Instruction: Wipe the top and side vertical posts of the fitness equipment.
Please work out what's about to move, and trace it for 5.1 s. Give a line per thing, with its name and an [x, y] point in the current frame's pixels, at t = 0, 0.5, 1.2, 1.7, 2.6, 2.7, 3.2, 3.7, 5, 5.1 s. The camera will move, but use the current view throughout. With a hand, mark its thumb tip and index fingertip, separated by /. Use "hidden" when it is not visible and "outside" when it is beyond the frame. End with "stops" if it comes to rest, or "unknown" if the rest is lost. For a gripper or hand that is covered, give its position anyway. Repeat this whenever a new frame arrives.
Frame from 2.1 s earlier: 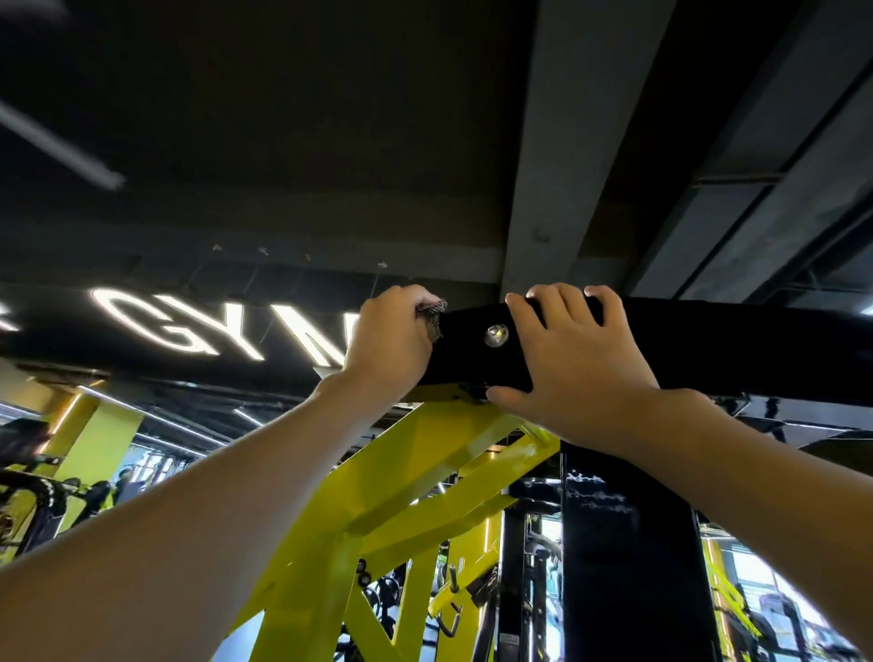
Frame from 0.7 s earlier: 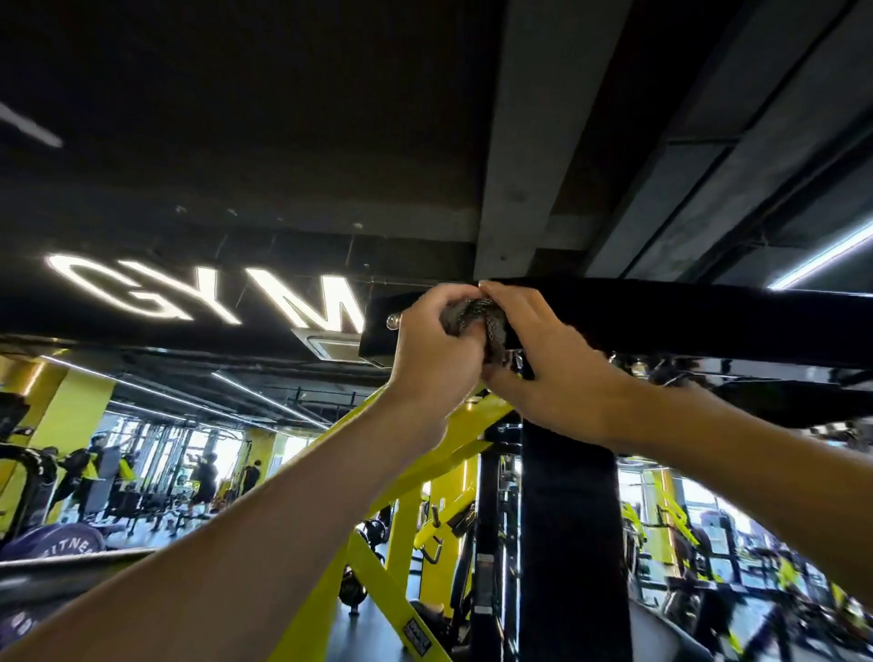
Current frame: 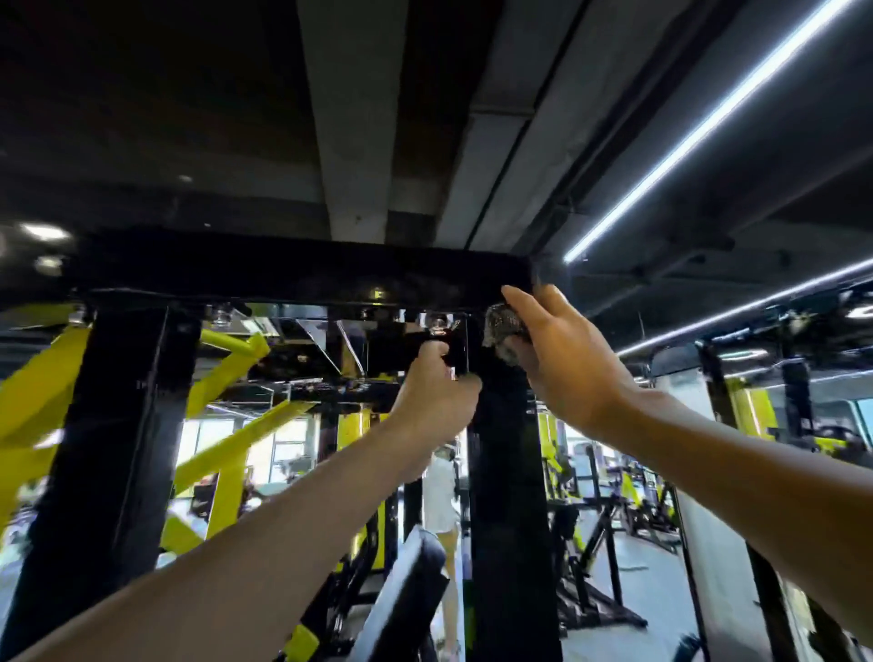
gray steel wool scrubber: [503, 330] [481, 337] [499, 349] [500, 375] [476, 434] [481, 431] [487, 430] [523, 437] [497, 517] [494, 549]
left hand: [477, 371]/[457, 337] [478, 408]/[456, 353] [480, 420]/[460, 360] [480, 432]/[460, 375] [486, 480]/[465, 418] [486, 483]/[464, 418] [489, 506]/[464, 438] [489, 516]/[460, 449] [497, 581]/[470, 510] [498, 582]/[468, 511]
right hand: [509, 334]/[502, 286] [496, 355]/[489, 331] [509, 384]/[503, 344] [516, 393]/[498, 369] [489, 456]/[475, 430] [498, 447]/[484, 424] [498, 448]/[487, 423] [535, 452]/[521, 426] [510, 529]/[494, 508] [517, 552]/[493, 534]

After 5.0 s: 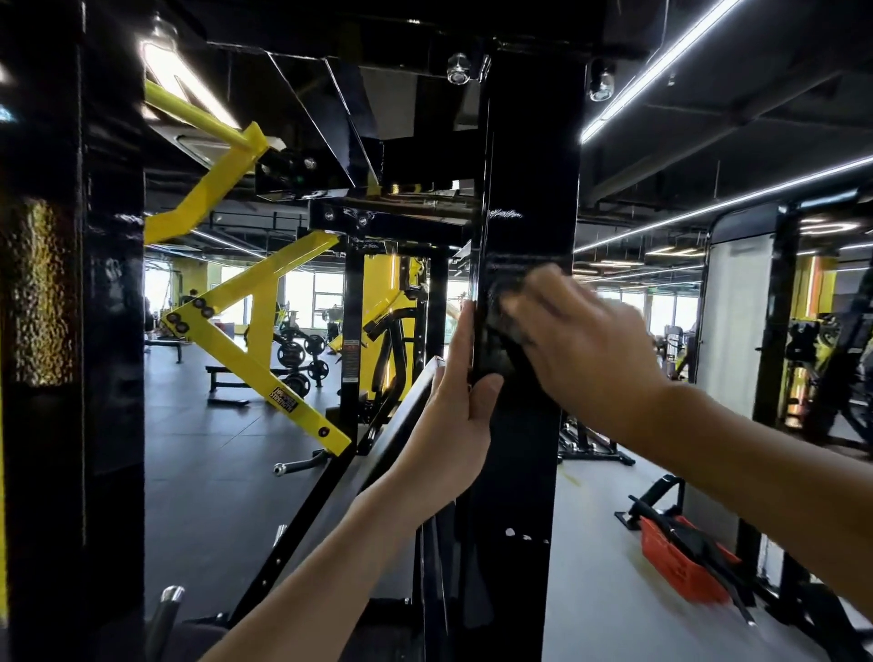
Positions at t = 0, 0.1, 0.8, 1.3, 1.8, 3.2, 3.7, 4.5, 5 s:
gray steel wool scrubber: [507, 311] [499, 343] [533, 348] [506, 368] [529, 418] [538, 466] [545, 493] [531, 545] [513, 537]
left hand: [498, 373]/[476, 297] [499, 375]/[474, 298] [494, 409]/[466, 333] [488, 446]/[467, 371] [490, 452]/[467, 377] [478, 534]/[460, 442] [478, 547]/[459, 457] [479, 552]/[457, 460] [478, 571]/[457, 466]
right hand: [521, 324]/[505, 302] [525, 347]/[500, 329] [545, 364]/[525, 350] [520, 382]/[506, 364] [547, 420]/[528, 409] [553, 476]/[535, 459] [560, 501]/[543, 483] [555, 551]/[530, 534] [537, 543]/[515, 526]

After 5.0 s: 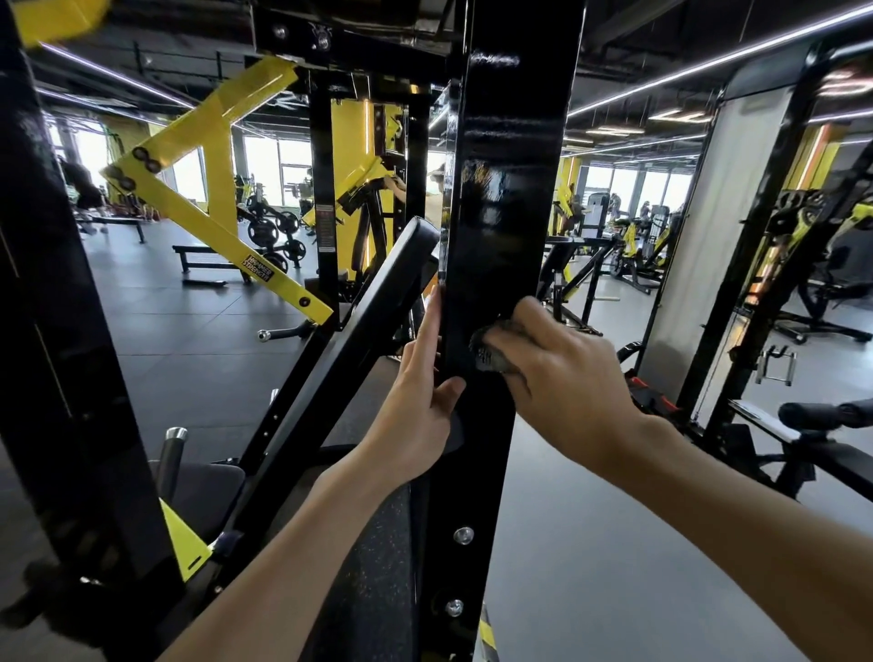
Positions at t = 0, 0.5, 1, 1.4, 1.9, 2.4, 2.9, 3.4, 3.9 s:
gray steel wool scrubber: [490, 351] [473, 365] [461, 381] [475, 424] [490, 299] [526, 310] [502, 359] [493, 381] [504, 415]
left hand: [455, 384]/[436, 286] [456, 394]/[437, 294] [456, 405]/[435, 294] [503, 446]/[474, 371] [469, 324]/[470, 274] [491, 328]/[506, 297] [468, 366]/[490, 340] [464, 387]/[488, 358] [471, 415]/[491, 387]
right hand: [513, 356]/[492, 341] [497, 375]/[478, 357] [482, 404]/[459, 379] [488, 402]/[447, 401] [535, 389]/[535, 341] [500, 453]/[499, 357] [501, 457]/[502, 357] [498, 459]/[499, 359] [513, 469]/[497, 369]

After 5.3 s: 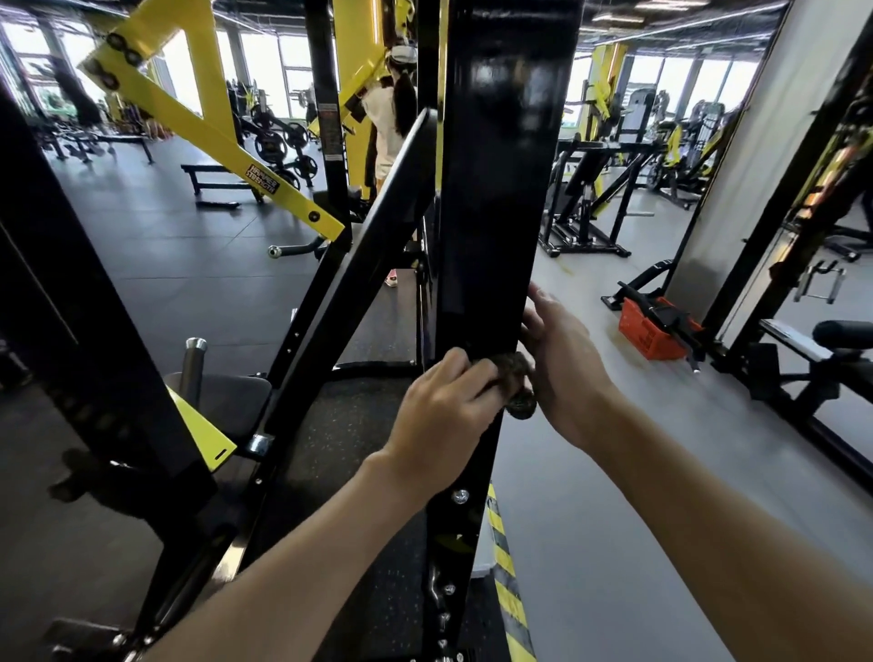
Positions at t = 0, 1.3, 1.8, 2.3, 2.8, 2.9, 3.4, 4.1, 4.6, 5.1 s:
gray steel wool scrubber: [513, 382] [463, 445] [525, 429] [469, 470] [477, 479] [466, 481] [471, 515] [458, 518] [478, 495] [466, 507]
left hand: [477, 378]/[492, 379] [435, 444]/[457, 433] [498, 428]/[505, 425] [457, 471]/[464, 452] [459, 480]/[480, 468] [443, 482]/[464, 469] [447, 517]/[471, 507] [442, 523]/[465, 519] [452, 524]/[449, 492] [436, 512]/[432, 486]
right hand: [535, 296]/[499, 277] [501, 388]/[462, 382] [495, 457]/[482, 406] [486, 461]/[481, 436] [481, 463]/[481, 435] [486, 463]/[486, 436] [483, 494]/[478, 468] [451, 539]/[466, 493] [494, 496]/[483, 485] [465, 521]/[476, 498]

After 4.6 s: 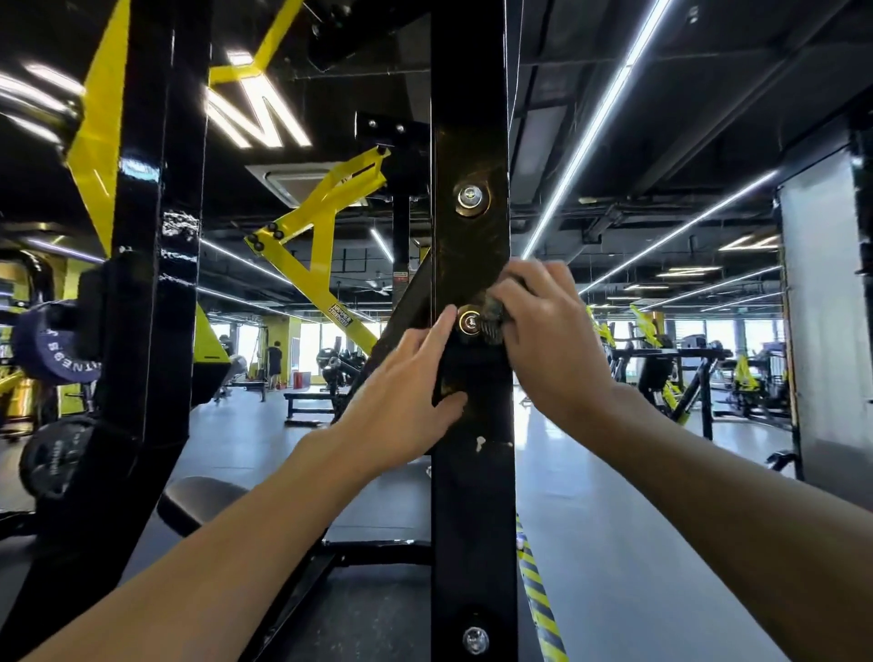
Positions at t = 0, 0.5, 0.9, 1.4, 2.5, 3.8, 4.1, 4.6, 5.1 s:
gray steel wool scrubber: [495, 317] [483, 361] [452, 378] [456, 379] [473, 450] [469, 498] [475, 488] [487, 487] [487, 537]
left hand: [465, 391]/[453, 299] [444, 391]/[435, 315] [438, 431]/[430, 346] [443, 444]/[427, 365] [451, 476]/[428, 392] [447, 476]/[429, 394] [447, 493]/[430, 404] [446, 496]/[429, 411] [516, 588]/[473, 470]
right hand: [516, 308]/[501, 299] [483, 385]/[497, 352] [467, 389]/[453, 376] [476, 387]/[463, 376] [505, 452]/[493, 452] [499, 505]/[487, 498] [498, 499]/[486, 487] [505, 494]/[490, 476] [464, 508]/[477, 514]

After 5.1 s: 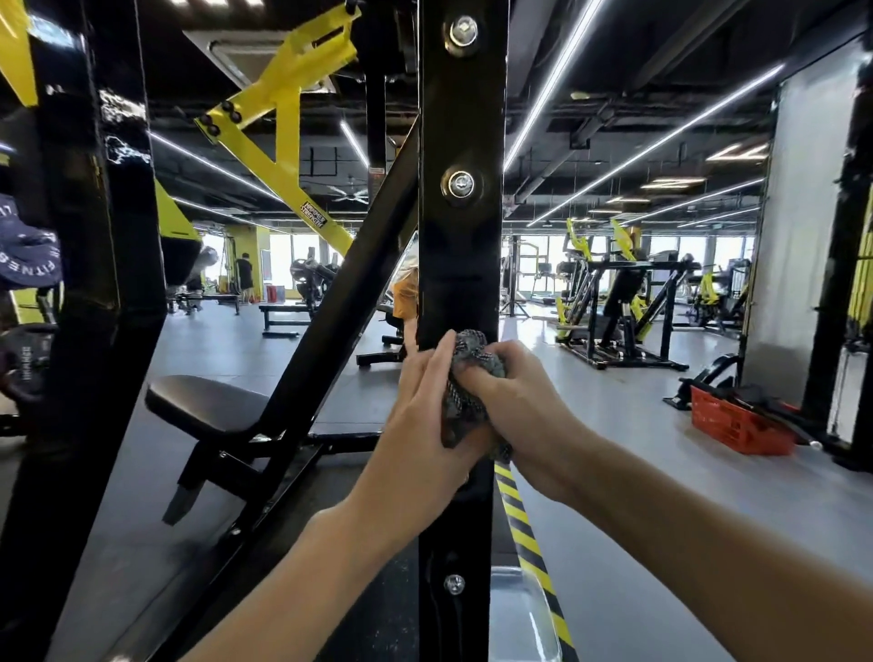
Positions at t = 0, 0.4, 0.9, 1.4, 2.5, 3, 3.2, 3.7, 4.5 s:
gray steel wool scrubber: [472, 386] [470, 297] [500, 277] [514, 350] [439, 313] [460, 395] [450, 388] [449, 417] [502, 452]
left hand: [497, 424]/[460, 328] [450, 314]/[458, 246] [460, 295]/[486, 268] [478, 374]/[504, 355] [427, 340]/[434, 309] [444, 427]/[461, 392] [435, 418]/[449, 385] [428, 452]/[447, 419] [474, 494]/[486, 479]
right hand: [451, 362]/[462, 369] [532, 345]/[519, 308] [477, 367]/[489, 306] [474, 380]/[475, 341] [496, 377]/[486, 340] [488, 379]/[482, 347] [486, 386]/[480, 353] [492, 442]/[482, 391] [526, 498]/[485, 461]

